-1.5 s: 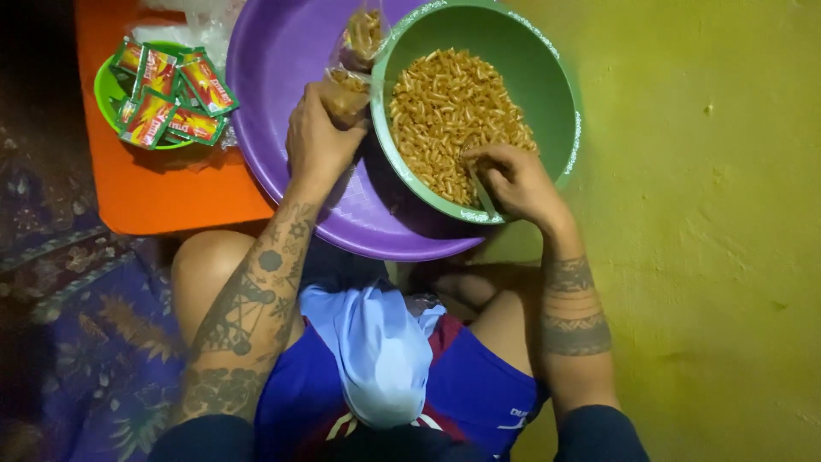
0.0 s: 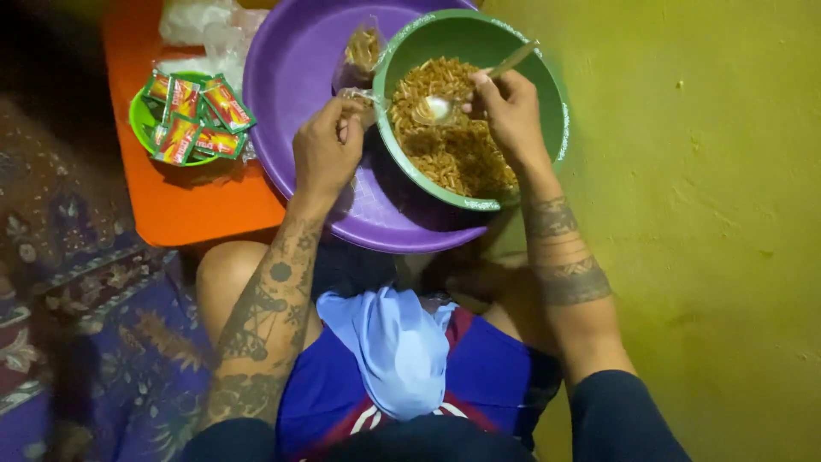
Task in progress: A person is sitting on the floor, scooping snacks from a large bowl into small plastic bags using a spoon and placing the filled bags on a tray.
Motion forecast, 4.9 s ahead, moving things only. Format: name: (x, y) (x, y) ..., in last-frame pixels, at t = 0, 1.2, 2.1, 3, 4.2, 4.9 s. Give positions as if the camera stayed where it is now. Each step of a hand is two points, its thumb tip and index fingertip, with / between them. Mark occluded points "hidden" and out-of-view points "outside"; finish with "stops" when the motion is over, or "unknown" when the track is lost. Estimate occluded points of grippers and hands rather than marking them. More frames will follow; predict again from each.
metal spoon: (475, 85) (423, 79) (494, 124) (482, 119) (468, 102) (484, 138)
snack-filled plastic bag: (358, 108) (355, 107) (348, 121) (387, 120) (375, 121) (361, 107)
left hand: (353, 121)/(358, 111) (358, 120)/(350, 101) (348, 120)/(339, 99) (426, 144)/(401, 90) (358, 128)/(362, 125) (382, 127)/(348, 105)
right hand: (479, 79)/(471, 80) (426, 83)/(421, 73) (501, 125)/(493, 116) (491, 111)/(480, 117) (484, 100)/(471, 95) (496, 133)/(489, 142)

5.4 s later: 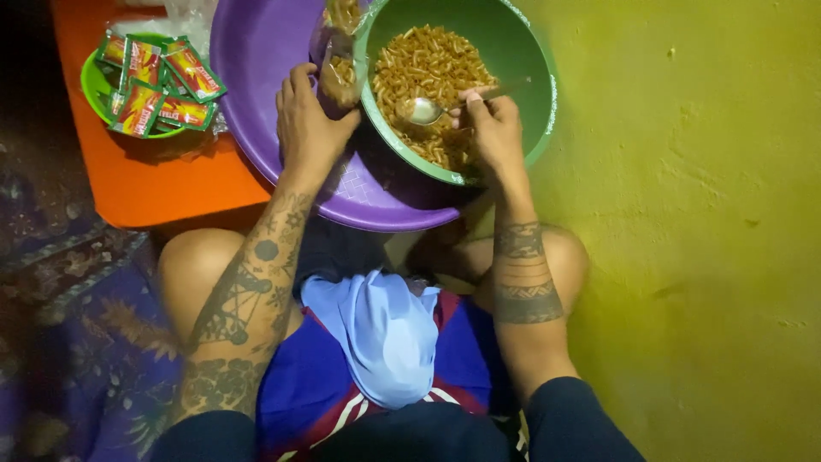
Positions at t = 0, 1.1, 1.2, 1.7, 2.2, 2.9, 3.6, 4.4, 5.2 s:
metal spoon: (457, 103) (451, 86) (444, 93) (446, 79) (402, 29) (441, 101) (405, 22) (450, 102) (418, 30)
snack-filled plastic bag: (339, 83) (341, 75) (339, 75) (340, 77) (345, 79) (335, 74) (346, 81) (333, 64) (349, 84)
left hand: (353, 115)/(313, 68) (339, 79)/(341, 71) (344, 80)/(342, 59) (360, 102)/(372, 86) (334, 85)/(339, 83) (407, 139)/(396, 128) (328, 84)/(330, 89) (411, 127)/(396, 89) (325, 73)/(311, 61)
right hand: (472, 97)/(462, 95) (461, 83)/(452, 77) (453, 89)/(442, 92) (458, 69)/(445, 73) (407, 36)/(397, 19) (450, 94)/(440, 97) (419, 16)/(411, 17) (459, 99)/(458, 104) (436, 19)/(426, 26)

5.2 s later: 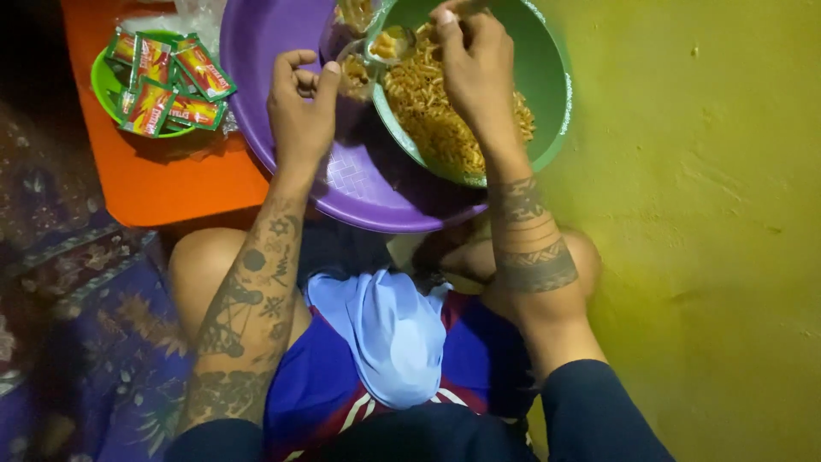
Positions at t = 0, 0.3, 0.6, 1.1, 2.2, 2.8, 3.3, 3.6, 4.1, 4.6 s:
metal spoon: (425, 26) (414, 13) (467, 62) (461, 82) (391, 53) (453, 68) (452, 23) (458, 32) (470, 49) (487, 89)
snack-filled plastic bag: (354, 81) (351, 78) (353, 75) (350, 62) (358, 75) stops
left hand: (331, 70)/(316, 58) (341, 72)/(326, 60) (342, 77)/(335, 64) (371, 94)/(370, 80) (336, 68)/(337, 71) (338, 65)/(329, 61) (381, 39)/(367, 20) (398, 25)/outside (386, 32)/(367, 10) (395, 90)/(377, 73)
right hand: (443, 15)/(433, 22) (423, 7)/(416, 5) (472, 56)/(469, 52) (470, 74)/(454, 81) (392, 49)/(388, 46) (465, 56)/(460, 57) (474, 9)/(457, 14) outside (486, 40)/(476, 37) (496, 91)/(489, 84)

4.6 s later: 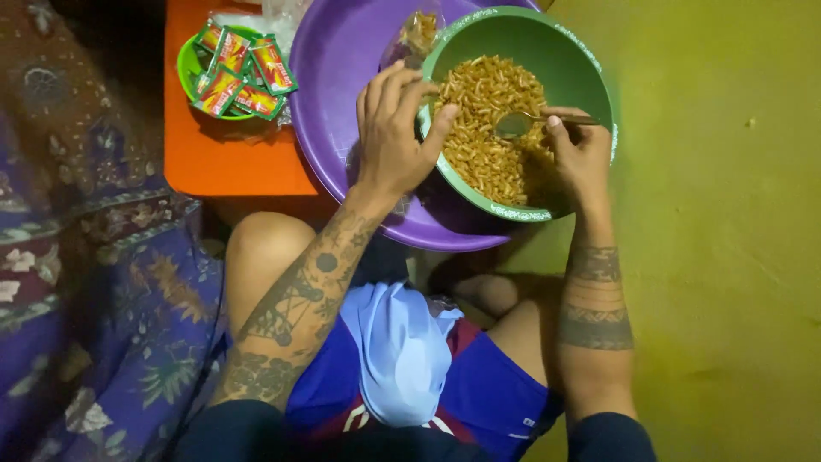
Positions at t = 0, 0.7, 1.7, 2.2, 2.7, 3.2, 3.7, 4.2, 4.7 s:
empty clear plastic bag: hidden hidden hidden hidden (408, 172) (417, 167) (427, 148) (427, 147) (434, 177)
left hand: (453, 109)/(437, 90) (433, 173)/(434, 159) (312, 166)/(299, 125) (306, 153)/(296, 122) (385, 165)/(388, 151) (390, 151)/(387, 143) (387, 127)/(367, 109) (405, 139)/(377, 105) (421, 187)/(433, 164)
right hand: (550, 122)/(545, 114) (537, 129)/(537, 133) (548, 118)/(550, 118) (540, 115)/(587, 86) (419, 202)/(434, 157) (440, 175)/(441, 159) (477, 153)/(468, 163) (467, 157)/(463, 158) (448, 176)/(442, 179)

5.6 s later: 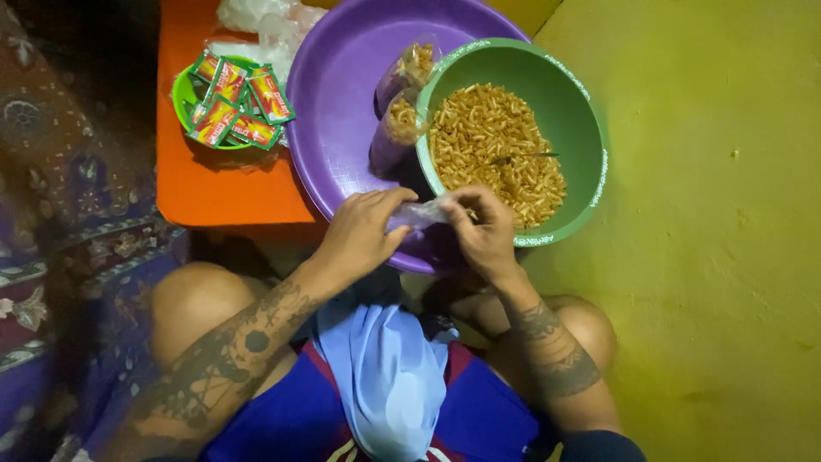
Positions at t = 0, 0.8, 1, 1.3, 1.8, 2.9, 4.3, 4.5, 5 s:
metal spoon: (523, 157) (523, 157) (523, 157) (523, 157) (523, 157) (523, 157) (523, 157) (523, 157) (546, 163)
empty clear plastic bag: (419, 214) (415, 181) (417, 186) (405, 183) (408, 199) (418, 220) (384, 193) (379, 192) (398, 198)
left hand: (402, 232)/(414, 197) (410, 209)/(386, 222) (414, 218)/(384, 234) (412, 208)/(376, 234) (427, 232)/(397, 250) (397, 232)/(417, 191) (396, 203)/(393, 188) (392, 193)/(391, 184) (416, 208)/(409, 193)
right hand: (443, 204)/(445, 198) (406, 248)/(419, 208) (423, 230)/(427, 215) (434, 222)/(410, 221) (433, 213)/(433, 199) (424, 224)/(423, 206) (595, 165)/(595, 143) (573, 174)/(587, 137) (548, 156)/(547, 159)

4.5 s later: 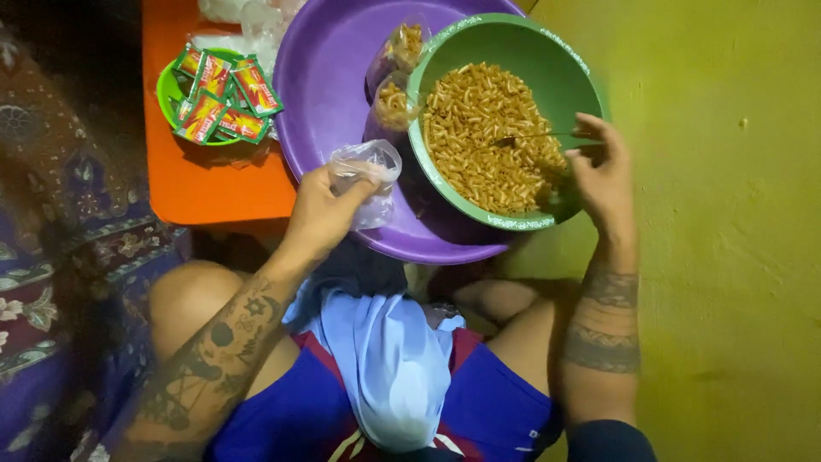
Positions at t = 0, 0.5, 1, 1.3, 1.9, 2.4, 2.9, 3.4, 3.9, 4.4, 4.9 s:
metal spoon: (534, 136) (533, 143) (546, 142) (540, 144) (446, 188) (441, 199) (467, 199) (437, 221) (437, 227) (458, 214) (491, 183)
empty clear plastic bag: (367, 181) (387, 187) (396, 198) (398, 195) (409, 211) (408, 202) (430, 200) (404, 203) (404, 210) (417, 202) (409, 183)
left hand: (381, 182)/(380, 172) (406, 196)/(398, 180) (393, 209)/(390, 195) (395, 210)/(395, 190) (422, 221)/(409, 199) (414, 201)/(413, 194) (418, 222)/(425, 193) (397, 209)/(406, 188) (392, 218)/(405, 194) (389, 218)/(400, 188) (380, 209)/(388, 185)
right hand: (570, 153)/(584, 114) (543, 136)/(543, 138) (585, 127)/(569, 131) (585, 122)/(568, 129) (479, 168)/(470, 169) (433, 198)/(425, 190) (479, 195)/(463, 184) (424, 211)/(420, 204) (417, 215)/(413, 213) (448, 200)/(440, 196) (493, 171)/(478, 166)

